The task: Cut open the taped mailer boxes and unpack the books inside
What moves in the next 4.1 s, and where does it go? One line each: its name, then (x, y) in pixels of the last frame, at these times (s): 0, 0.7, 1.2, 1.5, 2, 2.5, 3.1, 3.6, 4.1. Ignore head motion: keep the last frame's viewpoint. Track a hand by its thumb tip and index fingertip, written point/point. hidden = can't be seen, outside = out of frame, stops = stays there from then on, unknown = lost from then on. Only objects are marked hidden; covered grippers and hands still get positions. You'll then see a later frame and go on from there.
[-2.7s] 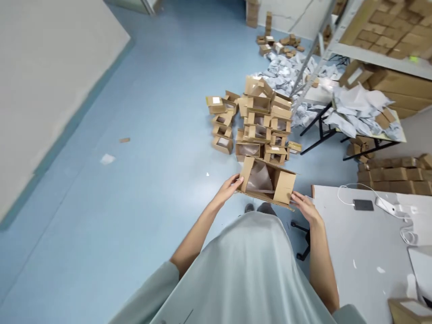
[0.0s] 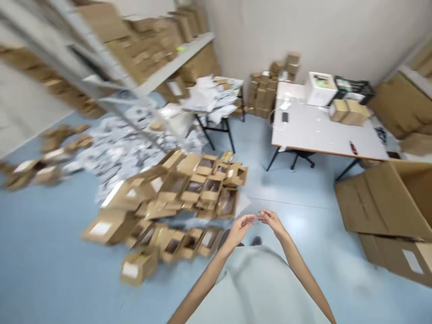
small taped cardboard box with white label: (362, 114) (362, 114) (362, 114) (362, 114) (355, 108) (353, 110) (360, 126) (324, 127) (320, 132)
left hand: (253, 224)/(255, 218) (313, 151)/(315, 150) (341, 127)/(342, 128) (351, 116)/(348, 117) (362, 106)/(361, 106) (352, 108)/(349, 110) (328, 111)/(328, 112) (313, 114)/(311, 115) (311, 134)/(306, 132)
right hand: (260, 211)/(258, 212) (344, 152)/(337, 157) (367, 139)/(360, 145) (363, 126)/(361, 129) (353, 112)/(355, 113) (351, 115)/(356, 114) (356, 129)/(365, 129) (333, 132)/(332, 126) unknown

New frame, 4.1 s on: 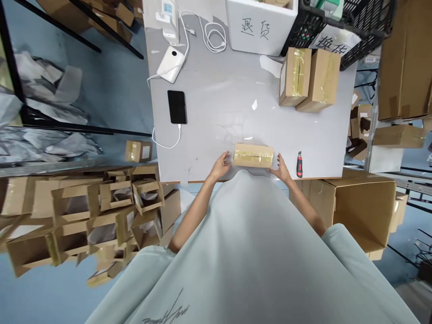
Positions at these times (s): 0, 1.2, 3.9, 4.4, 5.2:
small taped cardboard box with white label: (253, 156) (251, 146) (252, 142) (250, 150) (253, 147)
left hand: (233, 165)/(231, 152) (239, 165)/(234, 152) (234, 156)/(234, 150) (231, 154)/(231, 151) (237, 153)/(237, 148)

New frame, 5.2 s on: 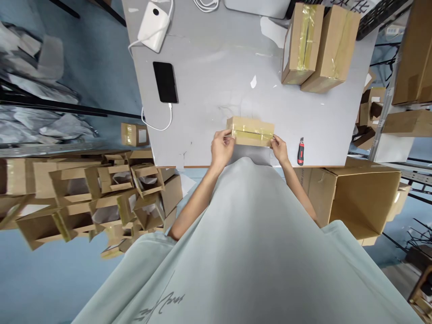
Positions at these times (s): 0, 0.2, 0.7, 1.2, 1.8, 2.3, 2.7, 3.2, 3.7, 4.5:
small taped cardboard box with white label: (250, 131) (260, 136) (268, 140) (250, 139) (250, 128) (250, 136) (250, 136) (252, 127) (250, 127) (250, 140)
left hand: (233, 137)/(233, 132) (249, 139)/(254, 138) (255, 139)/(254, 139) (238, 139)/(234, 138) (232, 130)/(233, 128) (236, 134)/(238, 139) (235, 118)/(240, 124) (237, 133)/(235, 127) (231, 121)/(236, 126) (234, 130)/(233, 126)
right hand: (269, 137)/(268, 134) (276, 138)/(280, 133) (278, 140)/(278, 133) (261, 139)/(259, 133) (265, 131)/(263, 132) (262, 136)/(263, 136) (263, 120)/(258, 127) (265, 132)/(264, 128) (264, 127)/(257, 126) (262, 153)/(268, 150)

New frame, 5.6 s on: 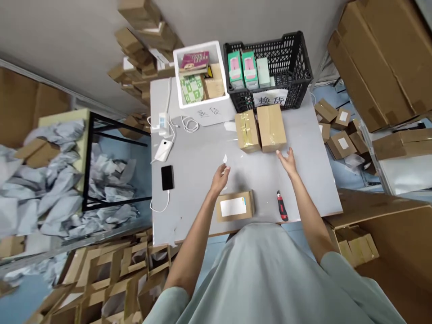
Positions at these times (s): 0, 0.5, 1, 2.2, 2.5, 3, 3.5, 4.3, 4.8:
small taped cardboard box with white label: (236, 206) (236, 206) (236, 206) (238, 199) (238, 196) (241, 198) (236, 196) stops
yellow-taped cardboard box with side label: (247, 131) (255, 129) (269, 128) (269, 124) stops
larger taped cardboard box: (271, 127) (279, 125) (296, 126) (292, 122) stops
red and black utility knife: (281, 206) (281, 206) (281, 206) (256, 196) (258, 206) (255, 200) (244, 191) (226, 199) (222, 201)
left hand: (228, 166)/(226, 163) (256, 143)/(250, 140) (264, 150)/(258, 148) unknown
right hand: (276, 150)/(287, 146) (281, 141)/(284, 138) (290, 156)/(298, 154) (257, 192)/(255, 196) (259, 204)/(259, 205) (257, 199)/(258, 200) (243, 190)/(250, 196) (225, 203)/(235, 196) (221, 204)/(231, 198)

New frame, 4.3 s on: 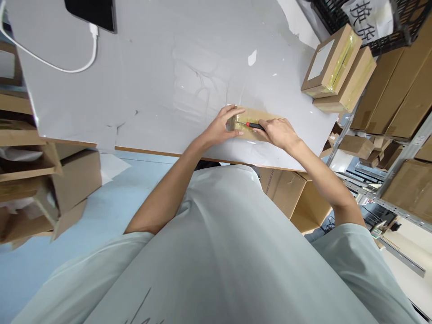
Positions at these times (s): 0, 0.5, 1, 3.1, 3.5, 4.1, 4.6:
small taped cardboard box with white label: (257, 124) (255, 123) (256, 124) (266, 136) (269, 135) (273, 139) (275, 137)
red and black utility knife: (255, 125) (251, 124) (251, 124) (287, 138) (281, 142) (268, 149) (261, 150)
left hand: (246, 135)/(244, 111) (246, 135)/(244, 111) (245, 135)/(243, 111) (240, 136)/(243, 115) (240, 133)/(249, 115) (242, 134)/(247, 119) (244, 123)/(244, 121)
right hand: (254, 129)/(260, 127) (249, 127)/(257, 127) (246, 124)/(251, 128) (276, 139)/(277, 142) unknown

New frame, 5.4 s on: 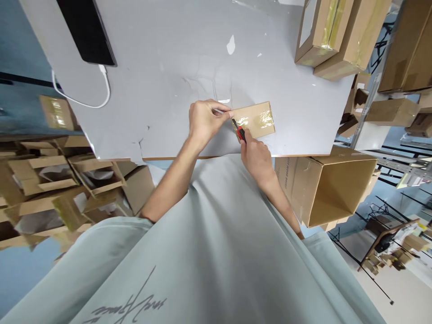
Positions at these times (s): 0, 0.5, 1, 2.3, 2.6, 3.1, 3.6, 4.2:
red and black utility knife: (240, 132) (241, 140) (239, 144) (275, 136) (274, 129) (275, 135) (274, 146) (270, 149)
left hand: (232, 113)/(231, 112) (229, 111)/(231, 111) (230, 114)/(232, 114) (265, 132)/(268, 121) (268, 132)/(268, 121) (269, 143)/(269, 126) stops
right hand: (240, 141)/(241, 130) (242, 149)/(242, 138) (244, 157)/(244, 142) (274, 140)/(276, 127) (273, 137)/(276, 124) (274, 146)/(278, 135) (274, 153)/(278, 142) (271, 159)/(274, 148)

